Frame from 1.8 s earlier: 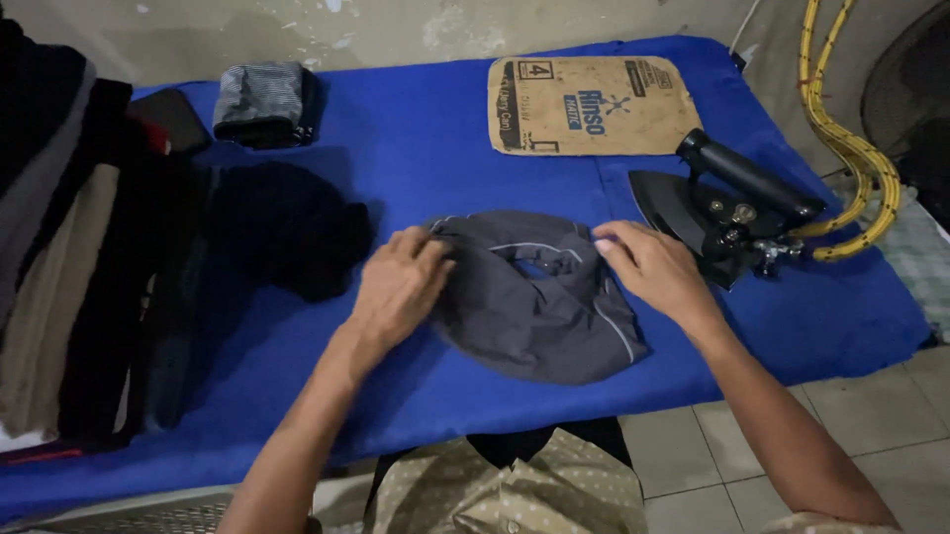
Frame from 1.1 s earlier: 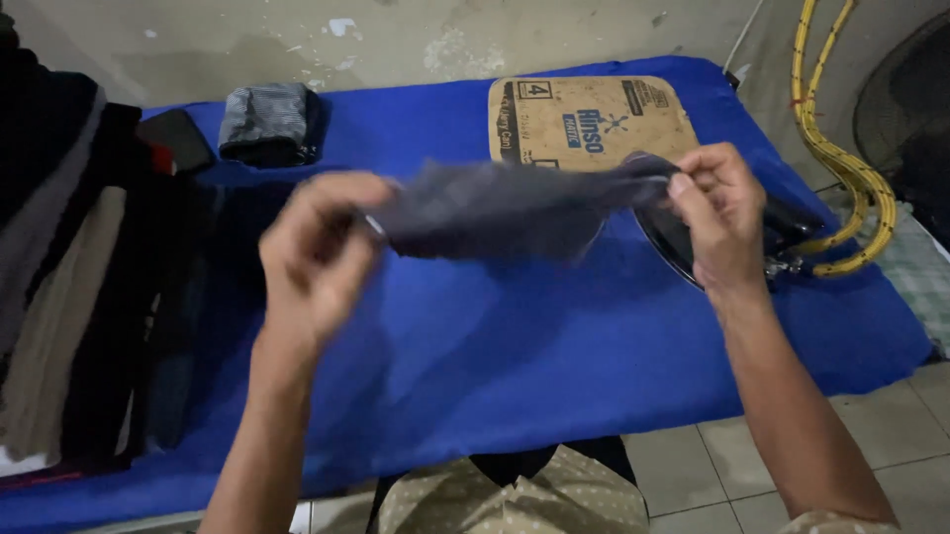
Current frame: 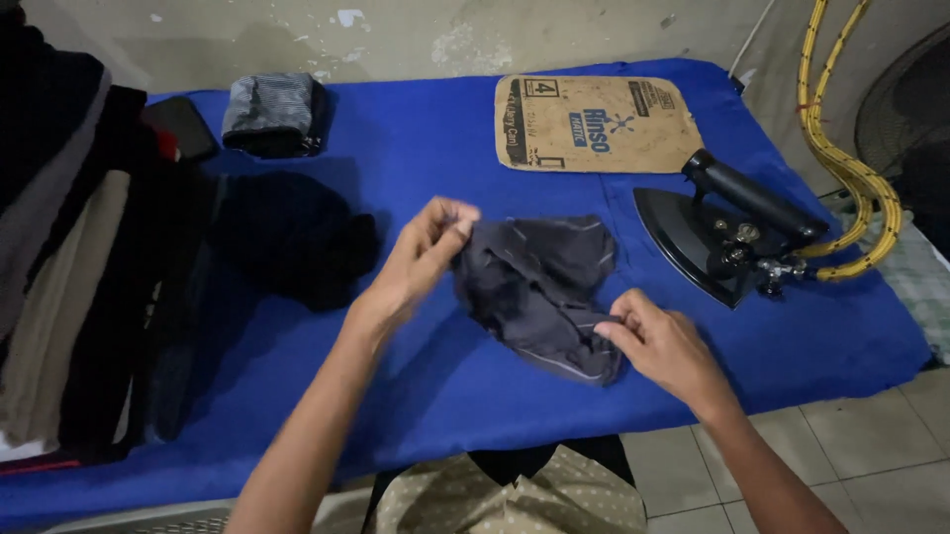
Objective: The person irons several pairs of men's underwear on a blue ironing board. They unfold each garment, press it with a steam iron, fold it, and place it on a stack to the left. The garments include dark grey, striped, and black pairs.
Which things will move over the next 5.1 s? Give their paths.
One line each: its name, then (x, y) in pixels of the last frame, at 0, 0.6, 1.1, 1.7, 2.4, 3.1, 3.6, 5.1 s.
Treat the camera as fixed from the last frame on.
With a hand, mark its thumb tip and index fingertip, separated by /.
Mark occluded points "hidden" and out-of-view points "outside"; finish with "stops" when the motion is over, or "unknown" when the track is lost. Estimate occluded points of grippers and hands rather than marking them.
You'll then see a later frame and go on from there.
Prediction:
dark grey briefs with white piping: (540, 294) (564, 265) (462, 347) (480, 45) (505, 222) (521, 181) (505, 287) (503, 293)
black steam iron with yellow hose: (723, 234) (723, 234) (723, 234) (723, 234) (723, 234) (723, 234) (723, 234) (414, 251)
left hand: (466, 226)/(473, 220) (572, 208)/(582, 149) (480, 209)/(507, 175) (330, 154)/(347, 131) (319, 173)/(319, 162) (354, 225)/(365, 225) (382, 391)/(402, 371) (376, 389)/(392, 350)
right hand: (607, 334)/(616, 321) (568, 323)/(569, 326) (574, 411)/(582, 404) (752, 98)/(739, 71) (707, 159)/(698, 155) (694, 181)/(671, 178) (679, 296)/(669, 275) (405, 215)/(437, 206)

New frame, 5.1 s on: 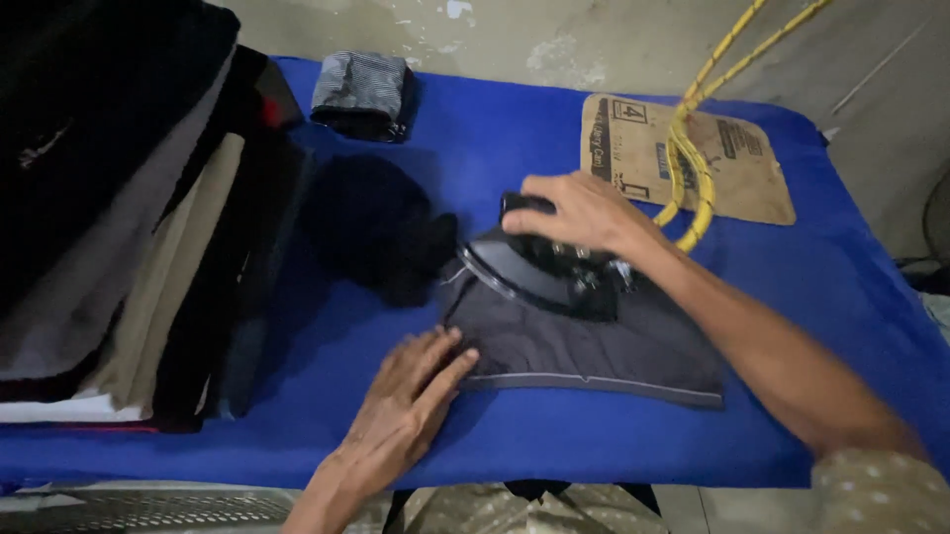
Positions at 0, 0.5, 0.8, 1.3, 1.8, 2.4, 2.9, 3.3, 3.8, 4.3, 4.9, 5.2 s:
dark grey briefs with white piping: (572, 338) (572, 338) (572, 338) (572, 338) (605, 312) (603, 337) (567, 321) (570, 309) (541, 292) (560, 290) stops
black steam iron with yellow hose: (549, 267) (555, 351) (682, 322) (822, 326) (831, 314) stops
left hand: (447, 392)/(471, 355) (451, 390)/(459, 333) (450, 391)/(469, 338) (454, 395)/(473, 372) (459, 375)/(473, 362) (458, 227)/(470, 206) (457, 258)/(456, 217) (456, 257)/(459, 227) (452, 251)/(456, 227) (473, 257)/(478, 239) (503, 318)/(490, 298) (459, 334)/(458, 294)
right hand: (505, 220)/(532, 215) (512, 329)/(541, 299) (659, 269)/(677, 266) (811, 300)/(837, 271) (776, 370)/(763, 360) (752, 211)/(750, 202) (629, 350)/(627, 335) (613, 359)/(610, 373) (559, 274)/(550, 247) (637, 287)/(636, 277) (596, 258)/(600, 248) (578, 288)/(573, 253)

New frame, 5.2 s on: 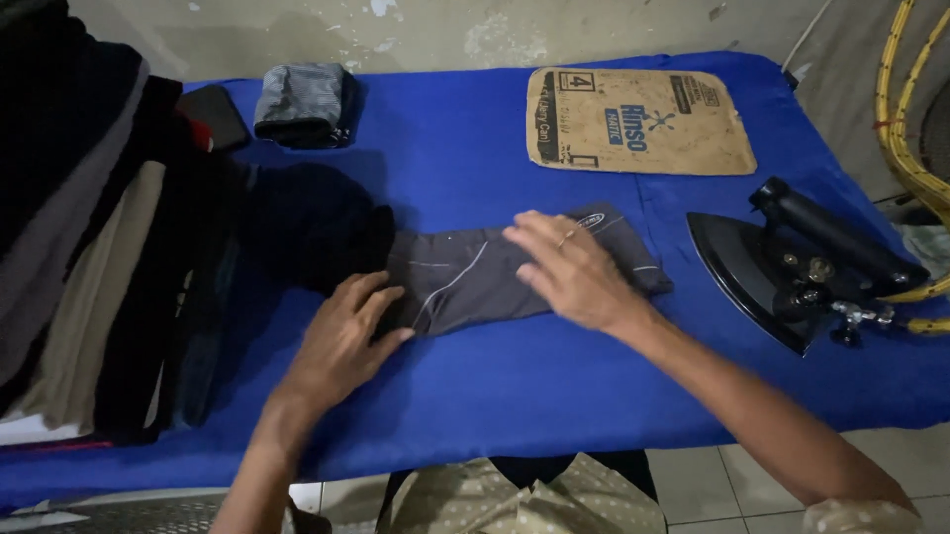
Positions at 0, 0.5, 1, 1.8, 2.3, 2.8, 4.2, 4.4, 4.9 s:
dark grey briefs with white piping: (502, 276) (516, 272) (560, 262) (516, 277) (520, 278) (326, 37) (293, 89) stops
navy blue briefs: (300, 215) (300, 215) (300, 215) (300, 215) (300, 215) (300, 215) (544, 211) (559, 287) (558, 266)
left hand: (407, 330)/(401, 291) (426, 274)/(427, 267) (508, 274)/(511, 237) (454, 244)/(452, 213) (452, 247)/(457, 219) (450, 255)/(467, 233) (477, 280)/(448, 189) (494, 268)/(505, 269) (532, 295)/(545, 242)
right hand: (516, 271)/(506, 237) (587, 254)/(568, 234) (616, 226)/(613, 208) (486, 202)/(479, 195) (503, 244)/(502, 217) (356, 20)/outside (541, 88)/(540, 94) (552, 203)/(558, 192) (569, 306)/(558, 284)

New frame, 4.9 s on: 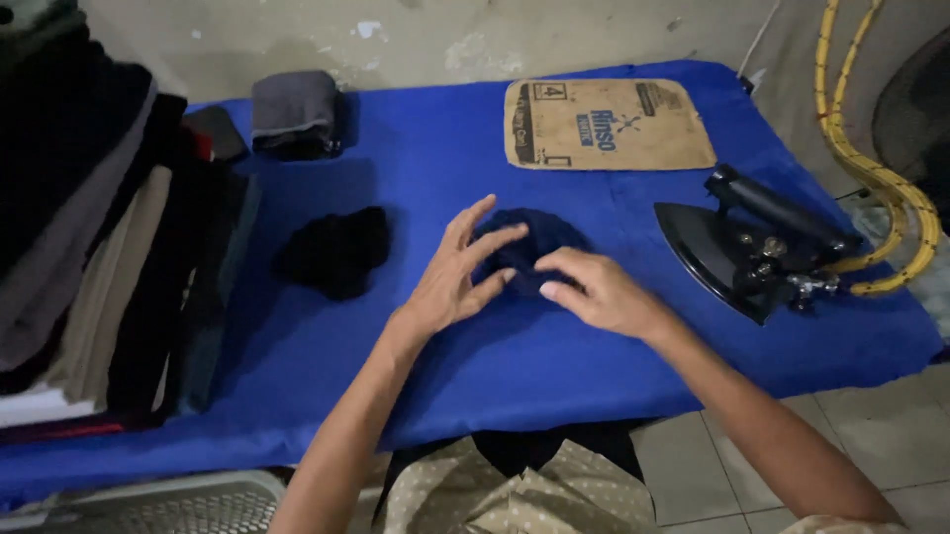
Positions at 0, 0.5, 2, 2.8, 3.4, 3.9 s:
navy blue briefs: (534, 249) (557, 216) (471, 225) (485, 94) (487, 143) (492, 150)
left hand: (512, 275)/(520, 225) (539, 106)/(539, 89) (457, 134)/(449, 144) (293, 117)/(318, 104) (307, 85)/(275, 79) (329, 116)/(331, 99)
right hand: (546, 284)/(535, 265) (595, 178)/(582, 128) (480, 124)/(481, 143) (692, 66)/(654, 70) (672, 41)/(700, 42) (686, 59)/(683, 49)

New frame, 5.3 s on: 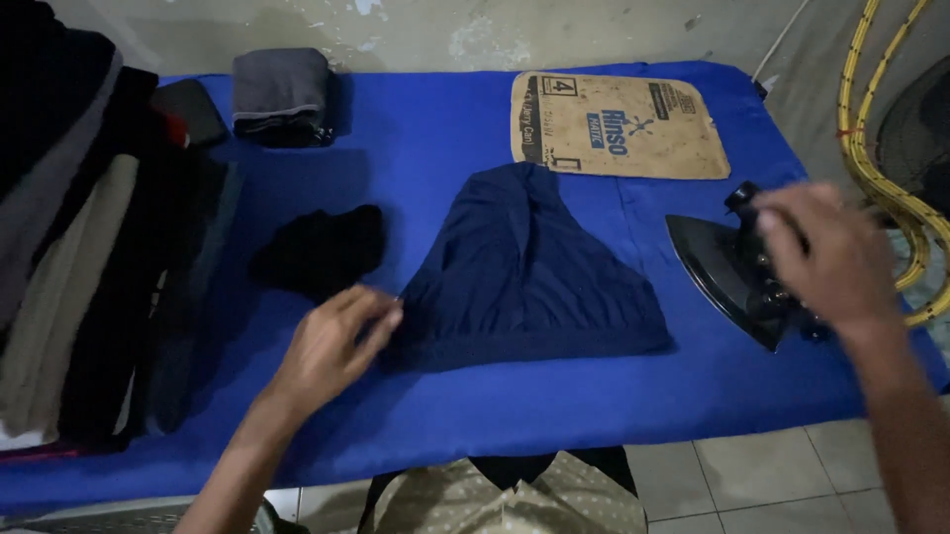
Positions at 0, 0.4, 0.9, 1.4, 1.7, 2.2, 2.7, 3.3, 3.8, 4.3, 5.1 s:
navy blue briefs: (522, 282) (521, 275) (505, 270) (508, 260) (500, 261) (500, 261) (500, 261) (500, 261) (500, 261) (500, 261) (518, 246)
black steam iron with yellow hose: (750, 270) (750, 270) (750, 270) (750, 270) (750, 270) (752, 266) (605, 220) (482, 234) (443, 284) (676, 258) (786, 268)
left hand: (402, 325)/(402, 313) (512, 270)/(500, 228) (451, 275)/(440, 231) (481, 255)/(474, 214) (487, 273)/(484, 225) (545, 338)/(565, 303) (385, 219)/(391, 180) (282, 197)/(293, 161) (275, 197)/(288, 165) (390, 227)/(402, 206) (653, 272)/(648, 274)
right hand: (761, 225)/(752, 203) (539, 271)/(534, 229) (563, 253)/(560, 230) (522, 200)/(519, 164) (579, 176)/(569, 144) (746, 218)/(760, 221) (582, 162)/(601, 169) (458, 212)/(466, 202) (396, 262)/(395, 241) (649, 206)/(663, 201) (736, 287)/(725, 277)

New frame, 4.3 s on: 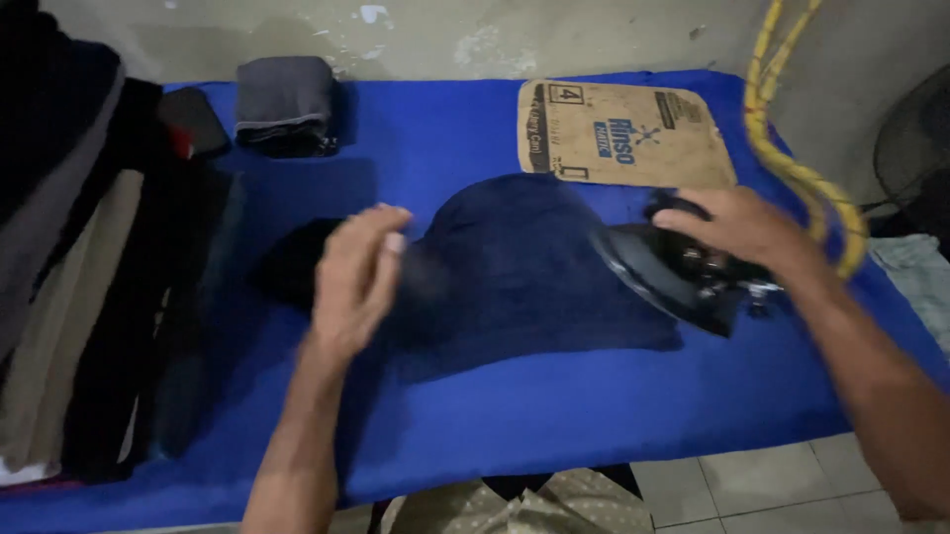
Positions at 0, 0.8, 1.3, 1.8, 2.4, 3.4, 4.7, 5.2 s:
navy blue briefs: (527, 279) (521, 260) (604, 229) (555, 262) (555, 212) (529, 311) (512, 330) (517, 336)
black steam iron with yellow hose: (686, 267) (792, 275) stops
left hand: (399, 242)/(411, 220) (665, 283)/(660, 285) (531, 46)/(568, 16) (388, 159)/(382, 150) (283, 131)/(281, 139) (388, 402)/(399, 399) (400, 343)/(381, 332) (399, 319)/(392, 308)
right hand: (659, 216)/(672, 210) (749, 298)/(738, 287) (641, 329)/(643, 297) (770, 218)/(756, 193) (856, 137)/(860, 121) (676, 385)/(664, 371) (526, 389)/(521, 346) (529, 333)/(505, 296)

